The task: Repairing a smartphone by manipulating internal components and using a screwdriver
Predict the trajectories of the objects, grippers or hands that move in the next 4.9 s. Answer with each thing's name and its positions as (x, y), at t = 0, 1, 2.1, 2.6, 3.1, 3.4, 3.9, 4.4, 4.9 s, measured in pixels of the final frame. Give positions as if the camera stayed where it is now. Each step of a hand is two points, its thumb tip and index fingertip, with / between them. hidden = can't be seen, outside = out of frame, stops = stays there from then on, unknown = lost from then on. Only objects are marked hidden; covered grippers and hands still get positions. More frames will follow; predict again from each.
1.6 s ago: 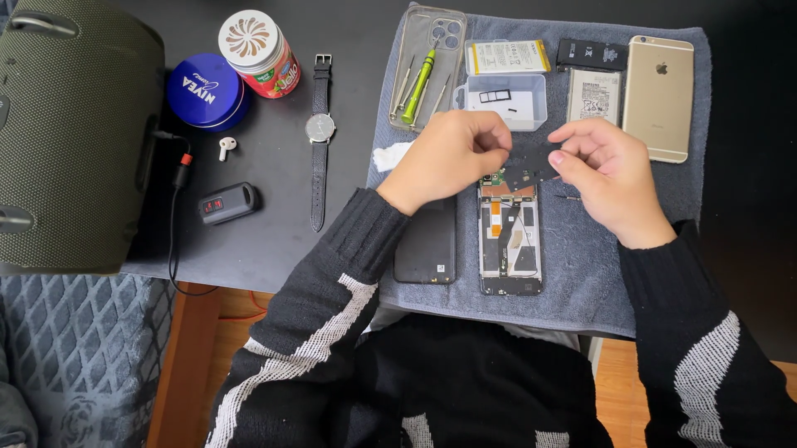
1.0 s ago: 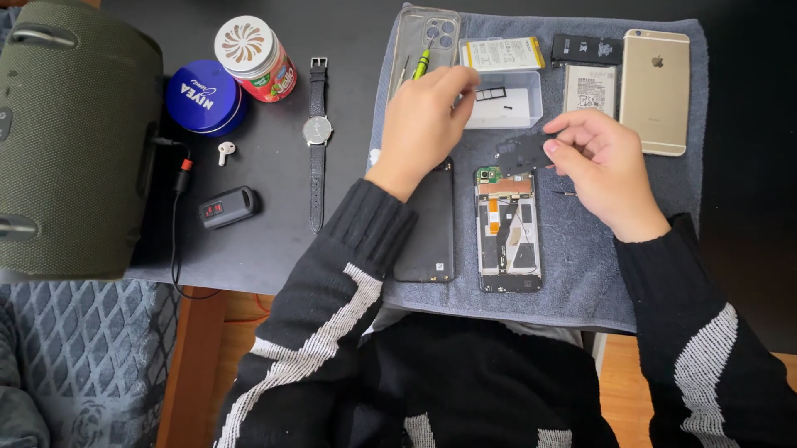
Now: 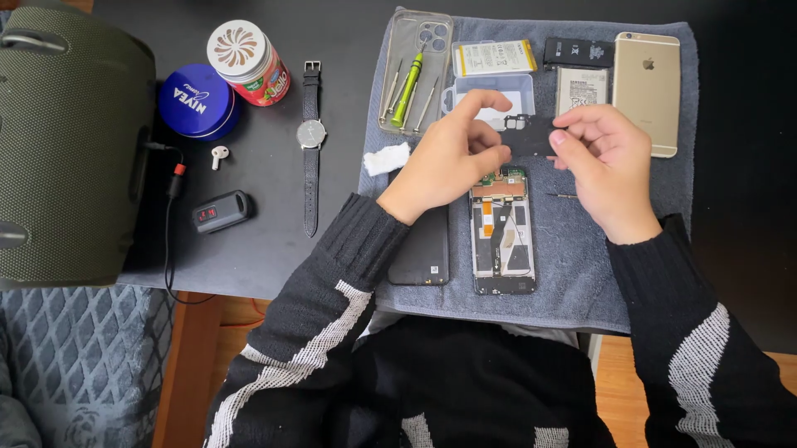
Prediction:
left hand: (504, 154)/(506, 115) (500, 148)/(497, 147) (502, 154)/(500, 152) (489, 153)/(492, 151) (459, 106)/(464, 111) (483, 118)/(479, 106) (519, 170)/(519, 104) (502, 161)/(501, 111) (498, 157)/(504, 113)
right hand: (554, 134)/(558, 126) (551, 139)/(557, 135) (545, 141)/(555, 137) (545, 145)/(551, 142) (548, 140)/(552, 137) (550, 140)/(555, 133) (544, 148)/(547, 139) (529, 149)/(529, 140) (521, 153)/(520, 165)

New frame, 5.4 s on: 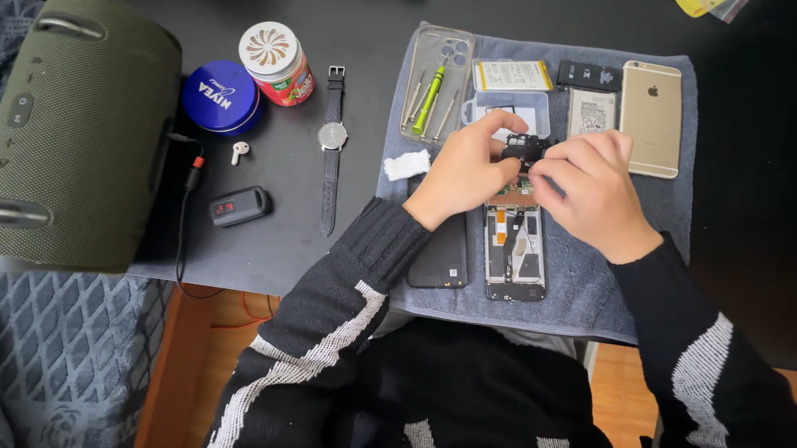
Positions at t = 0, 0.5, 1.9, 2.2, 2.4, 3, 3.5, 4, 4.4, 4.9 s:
black plastic motherboard cover: (526, 149) (489, 103) (503, 119) stops
thin silver screwdriver: (581, 209) (581, 209) (581, 209) (581, 209) (581, 209) (576, 210) (536, 183) (556, 187) stops
left hand: (509, 165)/(525, 131) (478, 110)/(482, 84) (501, 192)/(478, 180) (467, 202)/(461, 183) (456, 204)/(463, 184) (497, 216)/(488, 181) (497, 212)/(492, 179) (501, 212)/(500, 181) stops
right hand: (539, 164)/(542, 174) (531, 123)/(529, 127) (595, 209)/(590, 208) (600, 195)/(600, 196) (586, 196)/(589, 194) (579, 210)/(578, 216) (537, 181)/(522, 181) (542, 189)/(537, 193) stops

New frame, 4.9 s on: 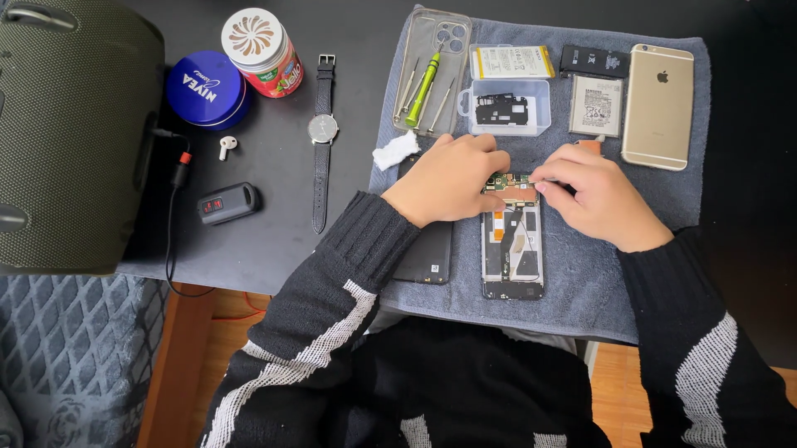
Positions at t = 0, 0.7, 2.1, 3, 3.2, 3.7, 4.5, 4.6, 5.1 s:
left hand: (502, 207)/(499, 178) (504, 205)/(498, 179) (501, 206)/(497, 178) (503, 205)/(496, 178) (503, 205)/(497, 178) (503, 205)/(497, 179) (503, 205)/(492, 181) (502, 205)/(493, 181) (513, 176)/(491, 180)
right hand: (542, 182)/(535, 183) (543, 180)/(535, 184) (543, 179)/(538, 185) (542, 185)/(533, 184) (539, 186)/(533, 186) (539, 187)/(533, 184) (542, 174)/(525, 177) (545, 172)/(525, 169) (543, 174)/(531, 169)

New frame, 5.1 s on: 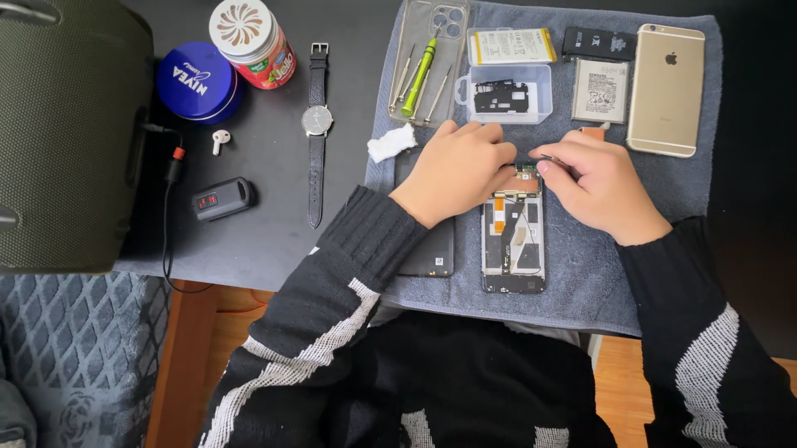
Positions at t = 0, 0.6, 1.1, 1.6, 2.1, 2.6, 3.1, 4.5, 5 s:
thin silver screwdriver: (554, 161) (556, 160) (560, 156) (536, 169) (522, 181) (522, 179) (522, 179) (547, 169) (547, 169)
left hand: (513, 166)/(491, 170) (467, 139)/(478, 136) (461, 149)/(462, 156) (463, 155)/(467, 142) (485, 189)/(485, 169) (488, 196)/(485, 167) (488, 196)/(484, 169) (462, 141)/(473, 135) (463, 159)/(457, 144)
right hand: (545, 163)/(533, 158) (545, 166)/(535, 157) (571, 159)/(555, 163) (537, 164)/(525, 162) (525, 176)/(518, 181) (523, 176)/(516, 181) (522, 178)/(515, 181) (532, 167)/(525, 170) (533, 169)/(525, 170)

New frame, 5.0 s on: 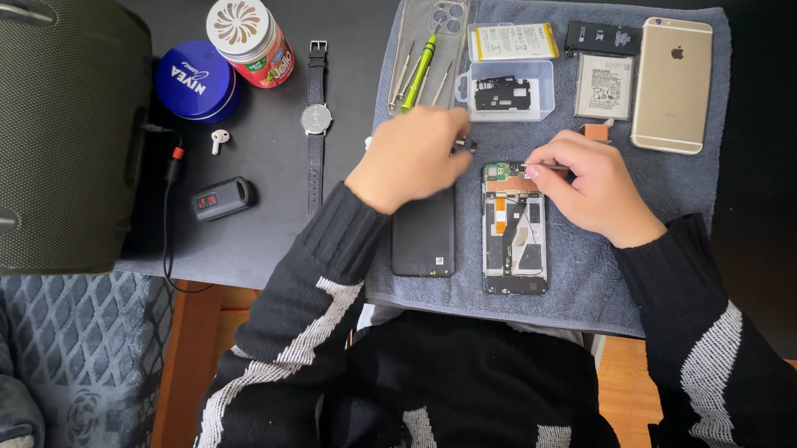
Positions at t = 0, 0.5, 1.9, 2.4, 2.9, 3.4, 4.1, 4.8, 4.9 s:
thin silver screwdriver: (548, 167) (541, 187) (542, 189) (562, 184) (560, 186) (559, 185) (561, 181) (592, 159) (586, 166)
left hand: (463, 156)/(457, 141) (470, 184)/(460, 155) (484, 194)/(479, 185) (489, 203)/(480, 180) (492, 185)/(483, 176) (492, 185)/(481, 178) (472, 189)/(479, 186) (492, 194)/(483, 181) (495, 197)/(482, 182)
right hand: (534, 167)/(525, 168) (534, 185)/(533, 193) (528, 192)/(532, 202) (552, 187)/(555, 196) (550, 188)/(551, 195) (549, 188)/(555, 198) (549, 183)/(551, 191) (581, 156)/(579, 165) (576, 167)/(581, 176)

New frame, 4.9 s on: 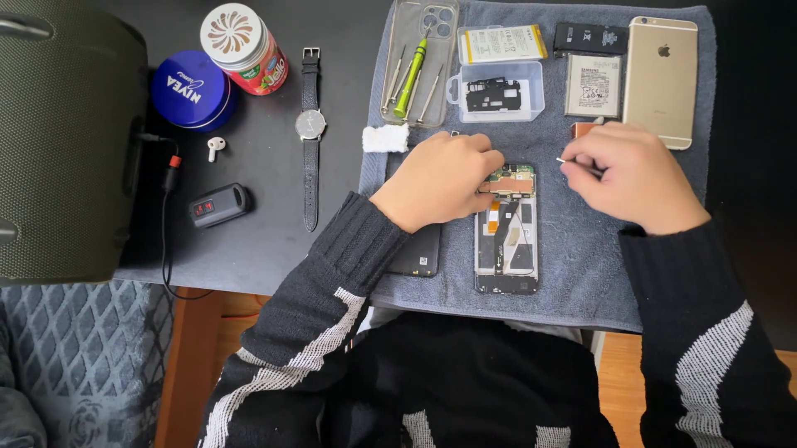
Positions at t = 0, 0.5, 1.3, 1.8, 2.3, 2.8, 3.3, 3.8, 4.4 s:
green motherboard with copper shield: (511, 182) (513, 183) (516, 174) (525, 155) (521, 156) (498, 90) stops
opened smartphone chassis: (506, 230) (506, 230) (506, 230) (506, 230) (506, 230) (506, 230) (506, 230) (511, 229) (519, 246)
left hand: (490, 197)/(477, 183) (493, 198)/(479, 181) (493, 179)/(480, 174) (503, 148)/(503, 141) (510, 145)/(502, 146) (480, 128)/(472, 132) (467, 193)/(487, 194) (459, 191)/(466, 197) (474, 236)/(503, 202)
right hand: (569, 165)/(574, 173) (541, 180)/(541, 173) (534, 178)/(534, 178) (550, 157)/(546, 144) (546, 156)/(543, 158) (532, 85)/(533, 94) (539, 92)/(532, 99) (587, 187)/(582, 180) (610, 172)/(604, 169)

